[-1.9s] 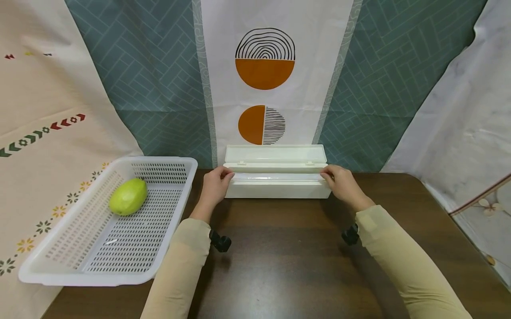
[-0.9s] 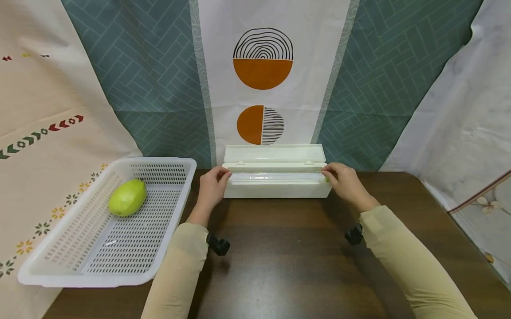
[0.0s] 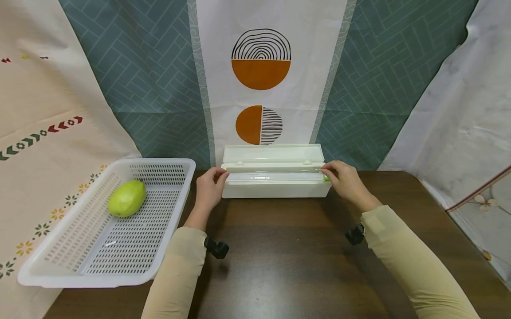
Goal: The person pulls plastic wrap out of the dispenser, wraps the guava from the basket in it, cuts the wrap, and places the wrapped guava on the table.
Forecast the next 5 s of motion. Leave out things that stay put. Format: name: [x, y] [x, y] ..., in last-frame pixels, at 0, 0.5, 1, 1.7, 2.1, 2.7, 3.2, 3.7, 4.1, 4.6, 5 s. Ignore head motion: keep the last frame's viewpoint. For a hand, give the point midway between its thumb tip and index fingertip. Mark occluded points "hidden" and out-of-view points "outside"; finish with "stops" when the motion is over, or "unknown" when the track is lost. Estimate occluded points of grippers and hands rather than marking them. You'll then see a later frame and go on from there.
right hand: [321, 171] [321, 170] [322, 168] [325, 166] [325, 165] [327, 164] stops

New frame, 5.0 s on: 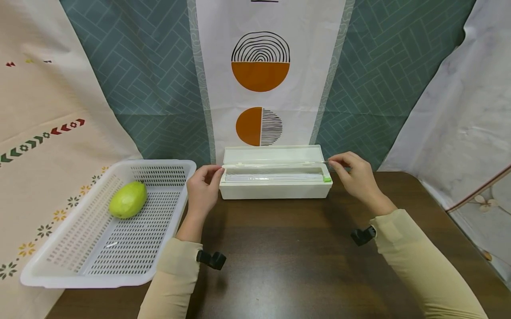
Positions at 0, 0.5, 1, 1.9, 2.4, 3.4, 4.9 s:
right hand: [329, 163] [330, 162] [331, 161] [332, 159] [333, 157] [335, 155] [339, 150]

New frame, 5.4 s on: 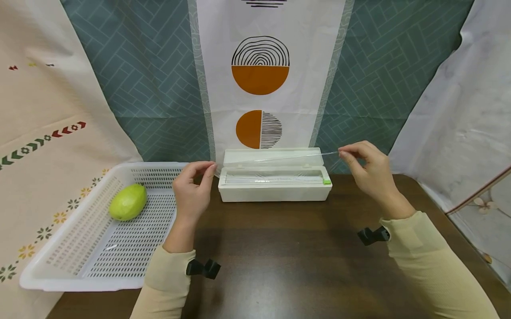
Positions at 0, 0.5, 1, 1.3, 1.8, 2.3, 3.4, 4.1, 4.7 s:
clear plastic wrap sheet: [275, 168] [275, 170] [275, 169] [276, 169] [275, 168] [276, 172] [277, 185] [277, 192] [277, 202]
left hand: [212, 166] [211, 168] [210, 168] [210, 167] [209, 167] [209, 173] [210, 191] [210, 202] [212, 214]
right hand: [340, 153] [339, 155] [340, 155] [341, 154] [341, 153] [342, 159] [342, 179] [344, 196] [343, 207]

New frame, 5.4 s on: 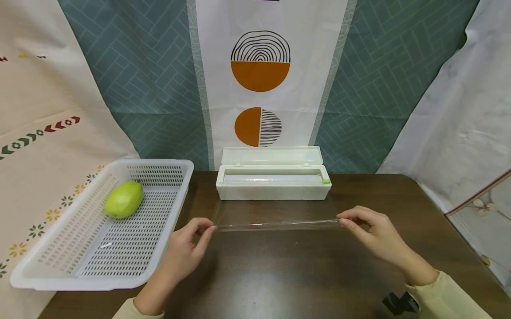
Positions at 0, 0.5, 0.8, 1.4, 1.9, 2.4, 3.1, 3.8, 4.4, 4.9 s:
clear plastic wrap sheet: [275, 210] [276, 214] [275, 216] [274, 221] [273, 225] stops
left hand: [211, 229] [213, 239] [215, 241] [219, 252] [219, 260] [220, 264] [218, 253] [214, 235] [199, 211] [181, 196]
right hand: [338, 223] [334, 231] [334, 236] [331, 249] [327, 262] [325, 265] [326, 266] unknown

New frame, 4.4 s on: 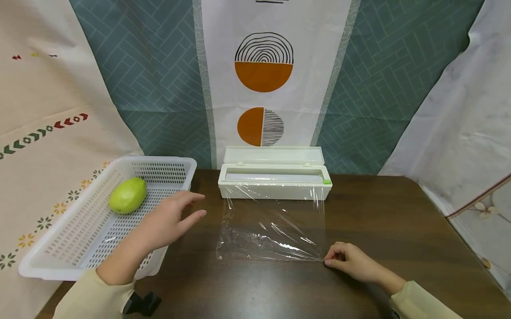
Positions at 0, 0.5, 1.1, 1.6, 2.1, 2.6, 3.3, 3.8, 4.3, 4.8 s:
left hand: [201, 207] [184, 193] [167, 181] [155, 176] [144, 176] [137, 179] [128, 188] [127, 192] [128, 191] [130, 188]

